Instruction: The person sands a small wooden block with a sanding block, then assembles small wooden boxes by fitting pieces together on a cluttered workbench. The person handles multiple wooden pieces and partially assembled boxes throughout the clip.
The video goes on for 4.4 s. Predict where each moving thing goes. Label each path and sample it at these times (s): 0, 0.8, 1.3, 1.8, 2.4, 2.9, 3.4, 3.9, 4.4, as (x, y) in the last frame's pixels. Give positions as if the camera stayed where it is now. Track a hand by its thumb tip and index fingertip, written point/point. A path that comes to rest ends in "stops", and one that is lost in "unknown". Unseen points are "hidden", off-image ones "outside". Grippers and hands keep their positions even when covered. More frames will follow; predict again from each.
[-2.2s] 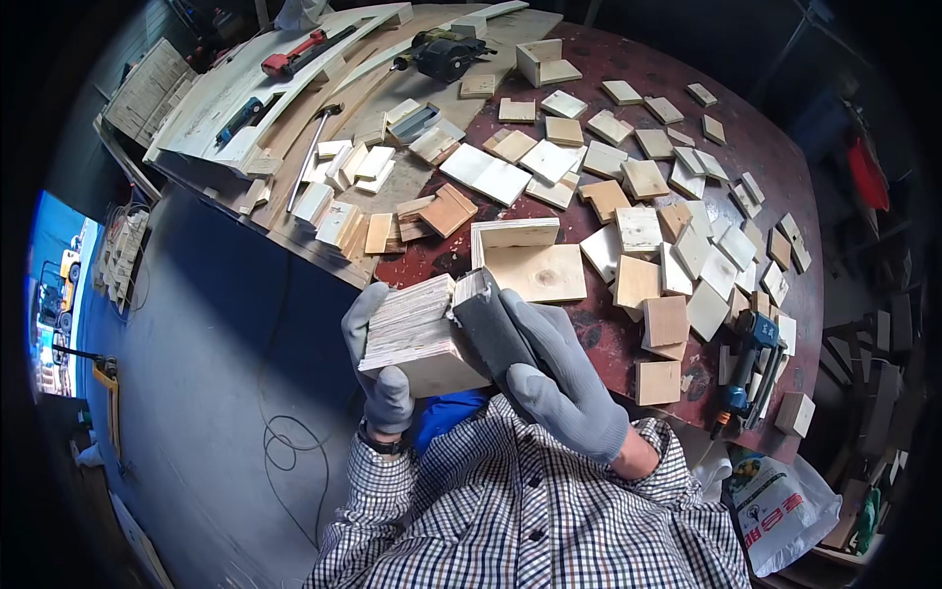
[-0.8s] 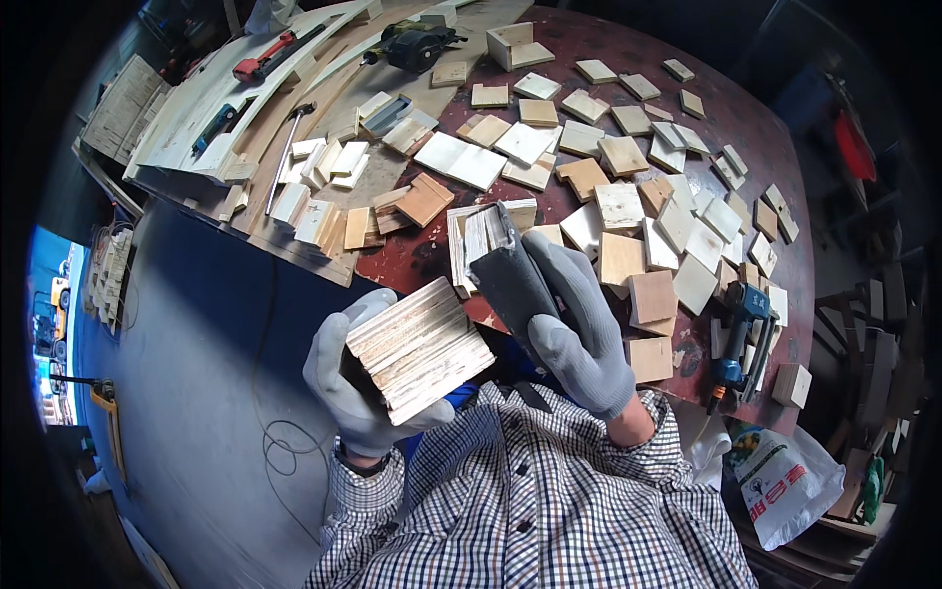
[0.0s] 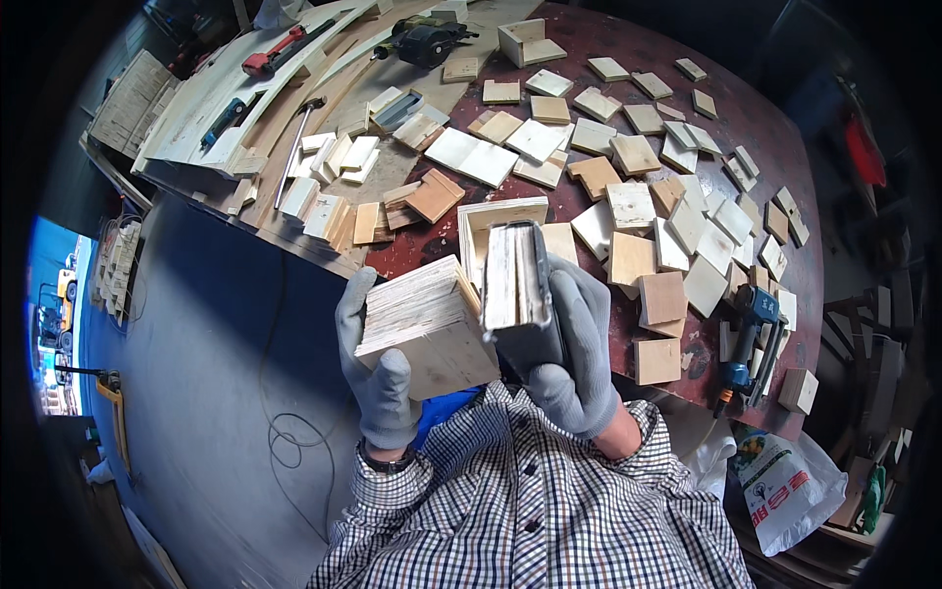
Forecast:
layered plywood block: (427, 330) (465, 345) (451, 351) (422, 334) (449, 349) (460, 349) (437, 348) (434, 351) (430, 322)
dark sandpaper-wrapped sanding block: (520, 297) (506, 245) (526, 242) (585, 285) (532, 298) stops
left hand: (394, 364)/(367, 274) (396, 308)/(445, 295) (415, 348)/(424, 288) (468, 407)/(354, 297) (505, 408)/(413, 331) (504, 402)/(427, 327) (485, 405)/(388, 325) (485, 409)/(382, 325) (450, 355)/(363, 307)
right hand: (529, 371)/(542, 276) (513, 290)/(525, 224) (543, 275)/(549, 211) (585, 310)/(589, 276) (519, 355)/(522, 329) (533, 358)/(530, 342) (512, 388)/(506, 341) (574, 294)/(583, 292) (476, 417)/(475, 289)

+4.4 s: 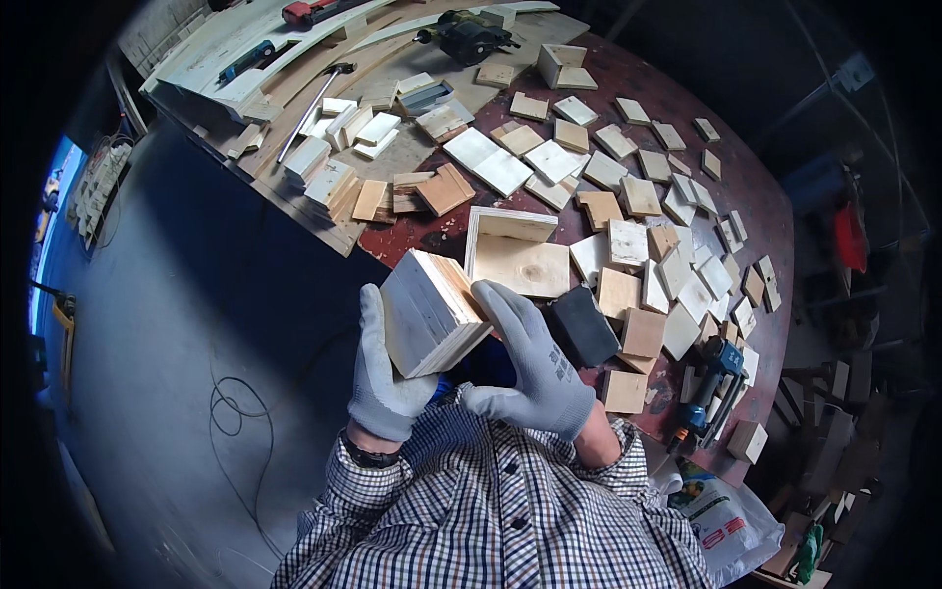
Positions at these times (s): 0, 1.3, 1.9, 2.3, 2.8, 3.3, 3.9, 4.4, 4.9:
layered plywood block: (433, 312) (455, 331) (456, 331) (469, 327) (463, 317) (456, 306) (413, 311) (407, 319) (419, 345)
dark sandpaper-wrapped sanding block: (584, 325) (584, 325) (584, 325) (575, 316) (570, 316) (526, 314) (475, 302) (477, 293) (476, 274)
left hand: (438, 349)/(367, 281) (482, 376)/(439, 267) (490, 382)/(436, 269) (489, 378)/(412, 267) (471, 363)/(408, 273) (477, 345)/(426, 269) (475, 354)/(410, 265) (448, 355)/(381, 269) (385, 327)/(410, 296)
right hand: (464, 415)/(486, 289) (481, 365)/(479, 312) (485, 369)/(488, 349) (575, 305)/(607, 266) (565, 344)/(590, 296) (468, 380)/(544, 300) (471, 359)/(498, 279) (486, 346)/(496, 269) (476, 355)/(504, 249)

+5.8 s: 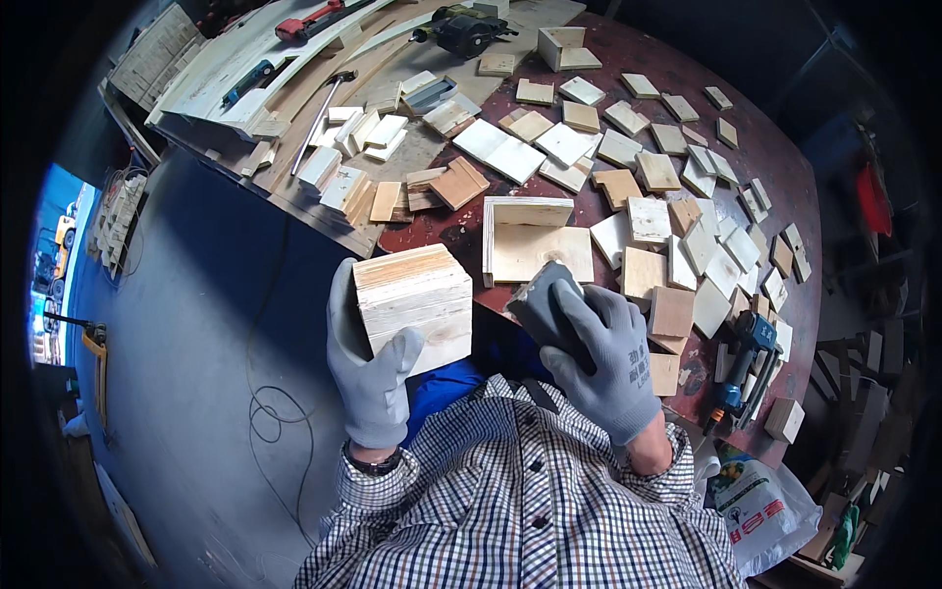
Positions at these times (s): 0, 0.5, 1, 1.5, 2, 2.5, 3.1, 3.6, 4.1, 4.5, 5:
layered plywood block: (414, 306) (421, 312) (401, 318) (377, 285) (427, 299) (412, 286) (416, 292) (437, 301) (455, 318) (483, 342) (467, 320)
dark sandpaper-wrapped sanding block: (549, 312) (518, 293) (475, 290) (449, 318) (496, 248) (537, 258) (496, 260) (521, 278) (594, 269) (560, 261) (565, 320)
left hand: (419, 329)/(351, 267) (434, 337)/(353, 271) (376, 325)/(407, 296) (358, 319)/(409, 273) (395, 314)/(446, 272) (378, 289)/(448, 272) (407, 304)/(422, 274) (421, 321)/(401, 263) (470, 369)/(371, 276) (497, 402)/(446, 351) (458, 374)/(465, 365)
right hand: (551, 358)/(562, 289) (521, 350)/(528, 275) (473, 367)/(488, 269) (468, 381)/(436, 313) (505, 304)/(520, 211) (562, 257)/(537, 216) (505, 342)/(515, 230) (522, 346)/(537, 272) (590, 295)/(612, 240) (554, 306)/(576, 235) (573, 387)/(577, 302)

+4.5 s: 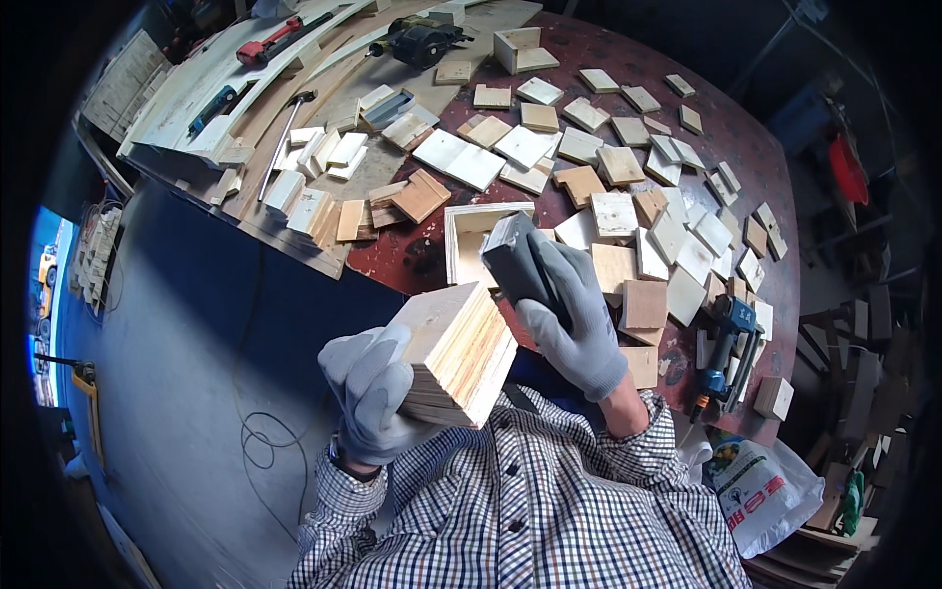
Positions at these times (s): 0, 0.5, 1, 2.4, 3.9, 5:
layered plywood block: (450, 355) (435, 334) (423, 393) (425, 342) (424, 326) (422, 306)
dark sandpaper-wrapped sanding block: (521, 268) (529, 327) (475, 264) (457, 285) (496, 299) (534, 288)
left hand: (471, 412)/(412, 368) (431, 387)/(436, 378) (315, 341)/(349, 358) (411, 321)/(417, 286) (341, 320)/(405, 277) (365, 305)/(406, 279)
right hand: (519, 313)/(536, 240) (544, 393)/(539, 309) (529, 298)/(477, 229) (475, 347)/(470, 255) (523, 315)/(491, 256) (554, 285)/(547, 242)

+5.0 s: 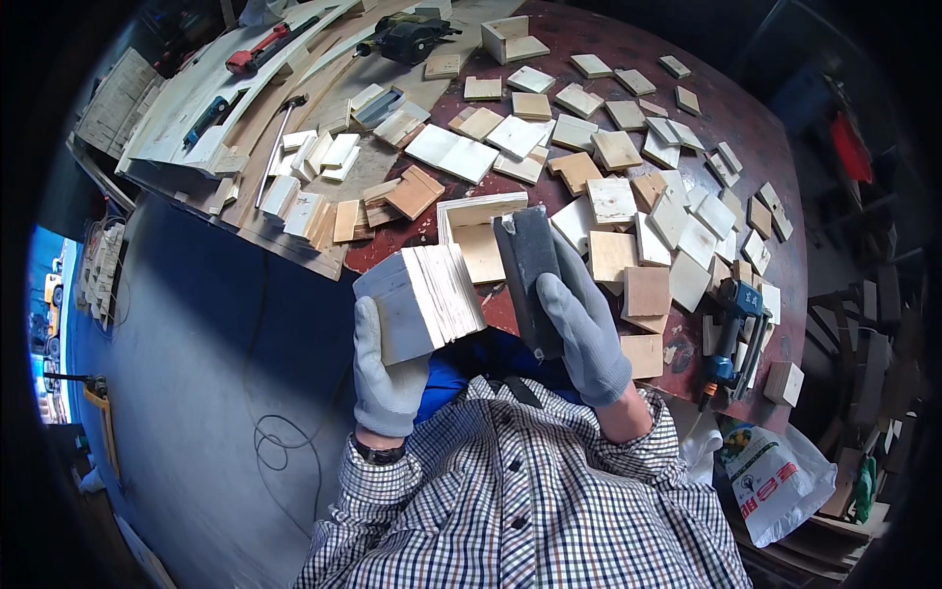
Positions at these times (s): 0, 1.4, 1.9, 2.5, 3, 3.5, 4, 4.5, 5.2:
layered plywood block: (419, 302) (411, 302) (418, 276) (411, 272) (433, 272) (431, 277) (435, 315) (477, 314) (473, 318)
dark sandpaper-wrapped sanding block: (530, 280) (501, 217) (540, 245) (556, 294) (571, 265) (556, 289) (587, 310) (600, 322) (600, 322)
left hand: (362, 303)/(403, 275) (362, 311)/(429, 286) (360, 293)/(433, 264) (378, 286)/(419, 267) (403, 284)/(448, 271) (398, 291)/(441, 273) (451, 348)/(390, 285) (487, 350)/(433, 274) (448, 300)/(451, 270)
right hand: (549, 276)/(543, 232) (506, 250)/(522, 187) (542, 262)/(569, 198) (543, 333)/(589, 264) (568, 294)/(584, 258) (551, 322)/(565, 281) (580, 342)/(597, 300) (507, 367)/(548, 290) (520, 352)/(534, 287)

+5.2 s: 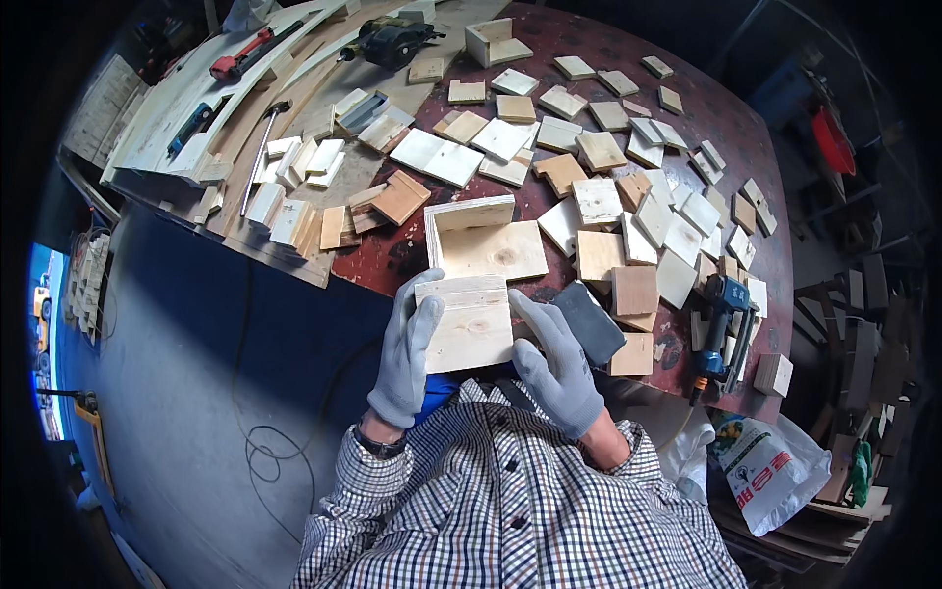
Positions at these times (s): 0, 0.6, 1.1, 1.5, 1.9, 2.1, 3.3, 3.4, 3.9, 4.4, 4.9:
layered plywood block: (464, 322) (499, 324) (509, 343) (503, 342) (502, 332) (507, 330) (709, 436) (745, 478) (659, 487) hidden hidden
open white woven sack: (684, 454) (684, 454) (684, 454) (684, 454) (684, 454) (684, 454) (684, 454) (684, 454) (684, 454) (746, 463) (742, 468)
left hand: (438, 306)/(439, 275) (396, 274)/(424, 255) (481, 311)/(496, 264) (448, 334)/(457, 265) (376, 289)/(391, 234) (437, 302)/(438, 244) (440, 276)/(439, 250) (434, 279)/(434, 255) (438, 274)/(440, 251) (412, 287)/(413, 263) (420, 295)/(421, 277)
right hand: (511, 355)/(523, 290) (494, 376)/(535, 301) (550, 314)/(500, 308) (544, 318)/(492, 319) (550, 312)/(502, 321) (554, 311)/(503, 317) (738, 468)/(736, 419) (759, 499)/(769, 477) (651, 506)/(661, 480) (645, 488)/(652, 473) (646, 470)/(655, 466)

